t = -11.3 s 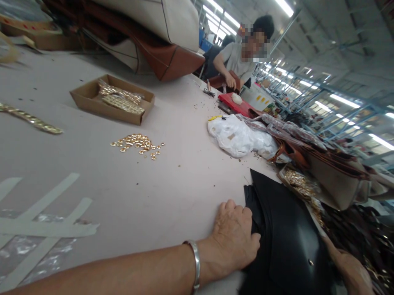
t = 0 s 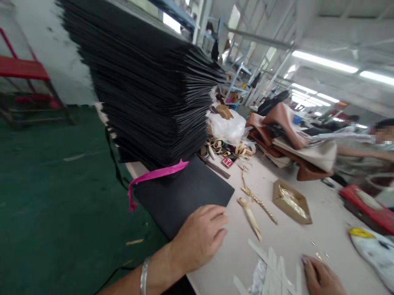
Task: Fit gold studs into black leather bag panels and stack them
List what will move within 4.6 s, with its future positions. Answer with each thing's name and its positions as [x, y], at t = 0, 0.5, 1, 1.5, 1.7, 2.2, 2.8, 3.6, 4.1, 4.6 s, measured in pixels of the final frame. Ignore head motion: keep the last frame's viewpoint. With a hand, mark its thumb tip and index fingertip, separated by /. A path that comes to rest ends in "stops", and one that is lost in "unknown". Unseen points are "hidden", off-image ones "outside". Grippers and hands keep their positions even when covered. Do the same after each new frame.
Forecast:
strip of gold studs: [263, 207] [263, 207] [259, 203] [273, 212] [275, 218] [275, 218] [245, 271] [240, 264] [234, 267] [228, 249]
left hand: [223, 230]/[229, 224] [231, 243]/[239, 236] [235, 266]/[242, 255] [240, 255]/[250, 251] [241, 253]/[249, 250] [245, 243]/[246, 230] [258, 260]/[254, 267] [237, 266]/[239, 269] [232, 270]/[233, 274] [222, 252]/[223, 244]
right hand: [304, 264]/[303, 262] [273, 215]/[272, 208] [261, 207]/[261, 209] [269, 198]/[268, 205] [270, 197]/[273, 204] [277, 200]/[275, 194] [247, 242]/[239, 230] [242, 268]/[241, 255] [239, 270]/[234, 262] [229, 254]/[227, 236]

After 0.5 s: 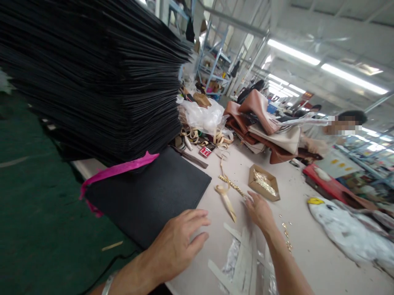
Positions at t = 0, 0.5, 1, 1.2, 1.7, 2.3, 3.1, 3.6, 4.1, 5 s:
strip of gold studs: [238, 189] [235, 190] [247, 196] [249, 201] [246, 202] [213, 260] [209, 253] [204, 257] [199, 241] hidden
left hand: [203, 234]/[211, 225] [208, 255]/[215, 242] [212, 244]/[222, 237] [212, 241]/[221, 236] [216, 232]/[218, 218] [225, 246]/[223, 253] [207, 255]/[210, 257] [203, 260]/[205, 264] [193, 244]/[195, 236] [212, 274]/[217, 278]
right hand: [247, 199]/[247, 192] [236, 193]/[237, 194] [244, 183]/[244, 190] [245, 183]/[247, 189] [248, 184]/[247, 179] [217, 230]/[212, 219] [213, 256]/[213, 243] [210, 259]/[205, 251] [200, 245]/[199, 228] [224, 282]/[211, 268]

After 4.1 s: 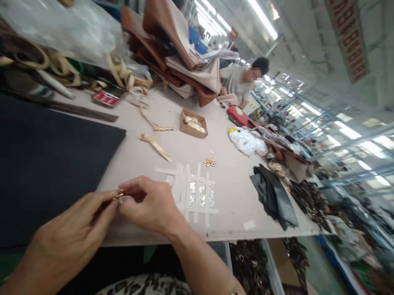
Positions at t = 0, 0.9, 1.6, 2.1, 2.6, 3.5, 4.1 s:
strip of gold studs: [119, 196] hidden hidden [116, 224] outside [47, 271] [92, 270]
black leather panel: [49, 168] [49, 168] [49, 168] [49, 168] [38, 185] [125, 192] [162, 205]
left hand: [113, 202]/[118, 195] [144, 213]/[153, 212] [135, 221]/[140, 221] [111, 226]/[127, 218] outside [87, 253]/[91, 248] [131, 224]/[143, 211]
right hand: [123, 199]/[118, 185] [157, 211]/[139, 209] [143, 217]/[122, 217] [130, 204]/[121, 211] [55, 168]/[44, 171] [164, 205]/[163, 205] [157, 208]/[160, 207]

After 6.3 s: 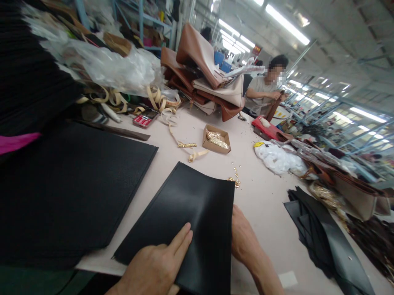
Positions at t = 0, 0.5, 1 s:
right hand: [217, 222]/[210, 213] [241, 166]/[242, 168] [238, 166]/[240, 168]

